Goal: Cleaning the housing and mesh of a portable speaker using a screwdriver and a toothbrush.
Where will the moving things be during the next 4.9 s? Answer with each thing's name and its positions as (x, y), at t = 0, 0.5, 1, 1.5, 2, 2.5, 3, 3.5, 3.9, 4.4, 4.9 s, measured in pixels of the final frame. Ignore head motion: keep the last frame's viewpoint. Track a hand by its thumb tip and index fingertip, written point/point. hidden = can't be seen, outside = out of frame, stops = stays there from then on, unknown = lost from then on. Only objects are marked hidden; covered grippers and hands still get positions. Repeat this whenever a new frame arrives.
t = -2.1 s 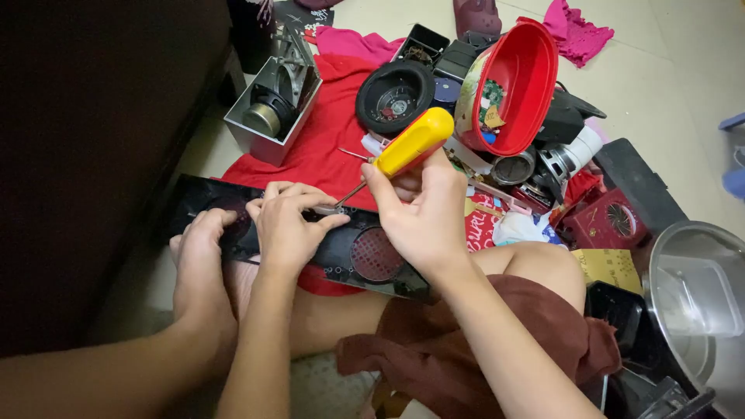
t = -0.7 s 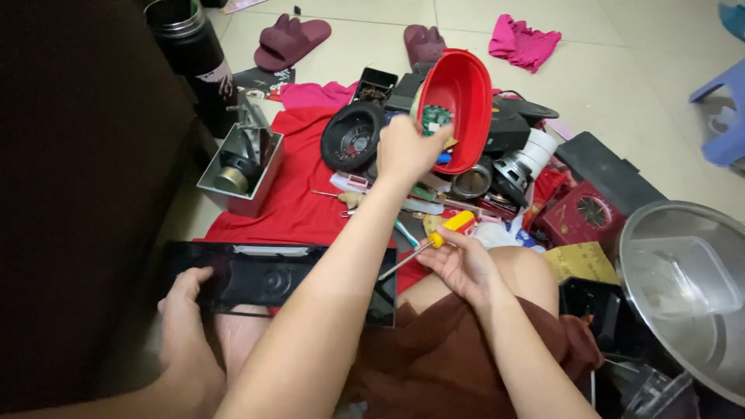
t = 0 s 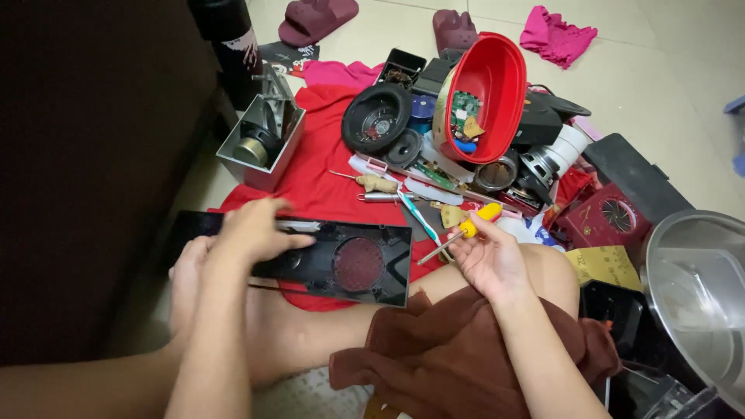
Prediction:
yellow-handled screwdriver: (464, 230) (464, 230) (458, 229) (435, 200) (322, 188) (317, 181) (307, 180) (300, 152) (300, 159) (296, 155) (290, 166)
long black speaker housing with mesh: (293, 256) (295, 229) (334, 221) (334, 223) (327, 226) stops
light grey plastic strip: (294, 226) (294, 206) (348, 198) (329, 202) (304, 205) stops
left hand: (304, 242)/(292, 215) (275, 214)/(280, 204) (328, 201)/(329, 196) (302, 200)/(298, 192) (296, 217)/(294, 198) (294, 218)/(296, 201) (294, 216)/(296, 202) (292, 216)/(296, 202) (294, 216)/(296, 201) (292, 214)/(298, 201) (288, 212)/(296, 201)
right hand: (478, 213)/(467, 220) (477, 213)/(464, 218) (471, 212)/(459, 218) (432, 197)/(443, 188) (300, 193)/(314, 173) (298, 186)/(312, 165) (289, 188)/(300, 169) (285, 157)/(300, 139) (285, 134)/(316, 129) (297, 149)/(298, 138) (265, 129)/(302, 123)

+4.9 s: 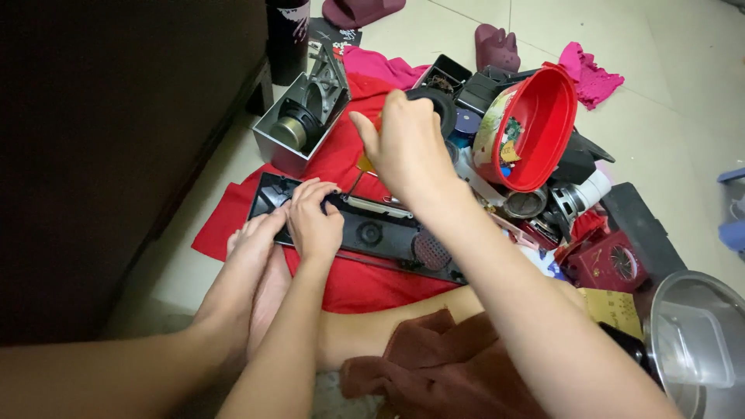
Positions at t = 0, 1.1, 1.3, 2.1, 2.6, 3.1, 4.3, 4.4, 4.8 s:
yellow-handled screwdriver: (367, 163) (351, 155) (354, 153) (366, 143) (366, 151) (363, 151) (373, 156) stops
left hand: (329, 204)/(340, 195) (330, 205)/(340, 195) (329, 207)/(336, 191) (369, 165)/(366, 157) (382, 157)/(356, 155) (386, 163)/(356, 149) (375, 176)/(368, 160) (373, 174)/(364, 157) (380, 172)/(367, 145)
right hand: (352, 120)/(389, 122) (340, 112)/(362, 118) (347, 136)/(368, 142) (369, 146)/(362, 134) (350, 137)/(383, 125) (341, 111)/(369, 117) (369, 165)/(367, 157) (353, 160)/(360, 138) (370, 162)/(367, 144)

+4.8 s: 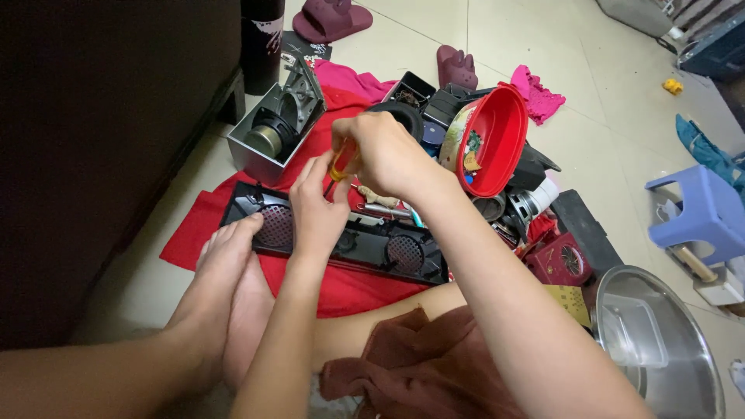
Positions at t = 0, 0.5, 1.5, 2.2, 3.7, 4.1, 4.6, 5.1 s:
yellow-handled screwdriver: (342, 165) (347, 167) (369, 179) (413, 213) (442, 258) stops
long black speaker housing with mesh: (339, 235) (339, 235) (339, 235) (352, 240) (361, 236) (354, 233) (359, 229) (364, 232)
light grey plastic strip: (367, 220) (367, 220) (367, 220) (367, 220) (384, 216) (375, 214) (381, 209) (387, 211)
left hand: (352, 180)/(340, 154) (357, 181)/(347, 160) (356, 212)/(326, 172) (331, 217)/(332, 212) (317, 201)/(312, 199) (318, 203)/(310, 193) (321, 191)/(314, 193) (322, 196)/(333, 184)
right hand: (343, 170)/(340, 153) (346, 159)/(356, 151) (349, 186)/(362, 173) (396, 202)/(406, 204) (443, 249)/(443, 249) (438, 250)/(440, 250) stops

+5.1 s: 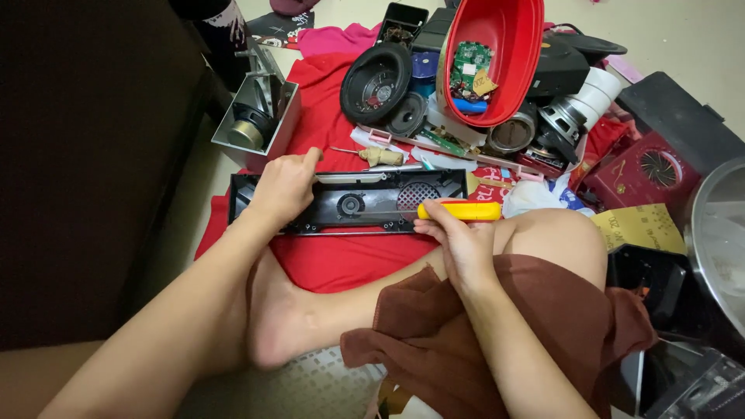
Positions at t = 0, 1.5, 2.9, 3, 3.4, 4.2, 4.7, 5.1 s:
yellow-handled screwdriver: (432, 211) (524, 202) (492, 192) stops
light grey plastic strip: (349, 178) (351, 174) (323, 184) (323, 183) (318, 178) (297, 186) stops
left hand: (310, 179)/(314, 163) (301, 188)/(311, 172) (300, 184)/(291, 190) (300, 184)/(291, 190) (299, 180)/(289, 190) (300, 192)/(299, 190) (323, 219)/(291, 169) (324, 217)/(305, 174)
right hand: (427, 204)/(435, 199) (487, 189)/(508, 197) (374, 177)/(368, 183) (375, 173)/(367, 182) (370, 167)/(363, 178) (318, 193)/(321, 189) (322, 191)/(323, 189) (325, 193)/(328, 193)

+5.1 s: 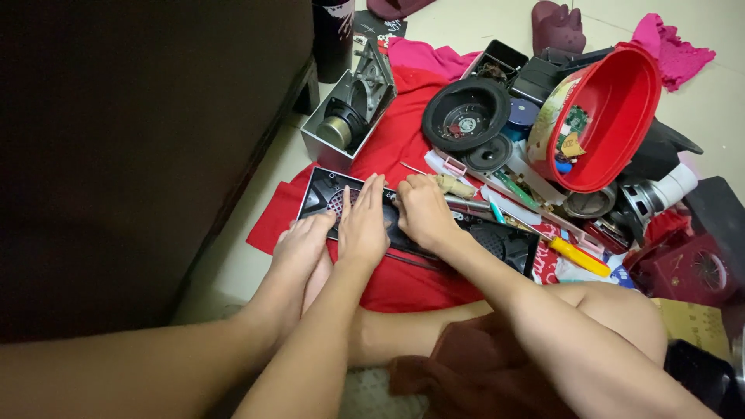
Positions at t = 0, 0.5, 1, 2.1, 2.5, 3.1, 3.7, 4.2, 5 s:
long black speaker housing with mesh: (416, 226) (406, 228) (416, 227) (416, 227) (416, 227) (416, 227) (416, 227) (416, 231) (443, 242)
light grey plastic strip: (392, 194) (424, 160) (452, 232) (460, 246) (461, 243) (497, 195) (533, 211) stops
left hand: (386, 226)/(382, 178) (384, 219)/(371, 178) (442, 198)/(438, 199) (453, 250)/(436, 244) (446, 250)/(437, 241) (485, 191)/(480, 188) (433, 204)/(430, 203) (429, 264)/(422, 260) (438, 219)/(431, 240)
right hand: (399, 203)/(403, 204) (423, 163)/(432, 164) (462, 194)/(469, 196) (589, 218)/(576, 215) (559, 259)/(542, 250) (531, 292)/(518, 282) (523, 299)/(514, 278) (528, 255)/(521, 252) (543, 242)/(541, 241)

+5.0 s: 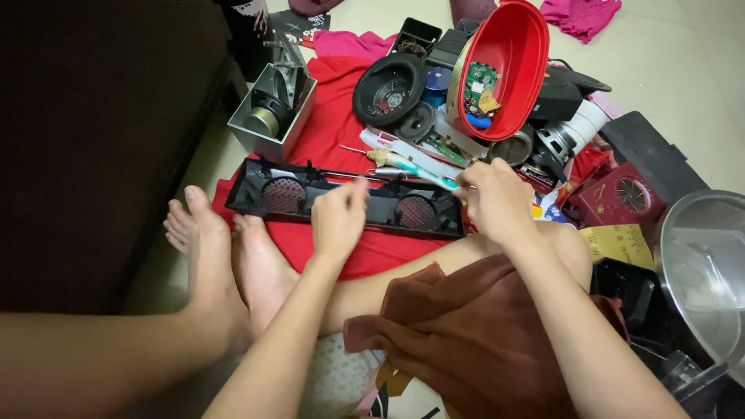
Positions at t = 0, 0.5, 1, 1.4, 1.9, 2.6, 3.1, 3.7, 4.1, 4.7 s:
long black speaker housing with mesh: (347, 200) (347, 200) (347, 200) (347, 200) (347, 200) (347, 200) (347, 200) (347, 200) (351, 207) (314, 206)
teal and white toothbrush: (428, 176) (518, 165) (741, 266) outside (734, 315) outside (657, 264) (513, 198) (478, 203) (470, 196)
left hand: (363, 183)/(364, 205) (486, 176)/(481, 201) (600, 258)/(587, 263) (601, 268)/(588, 269) (598, 268)/(584, 270) (586, 276)/(584, 274) (580, 278)/(580, 276) (366, 219)/(367, 244) (353, 215)/(354, 238) (313, 217)/(320, 231)
right hand: (463, 190)/(462, 189) (520, 186)/(517, 201) outside/(727, 290) (726, 332)/outside (723, 330)/(728, 341) (738, 319)/outside (743, 333)/(738, 337) (541, 211)/(550, 213) (480, 185)/(498, 200) (484, 181)/(484, 185)

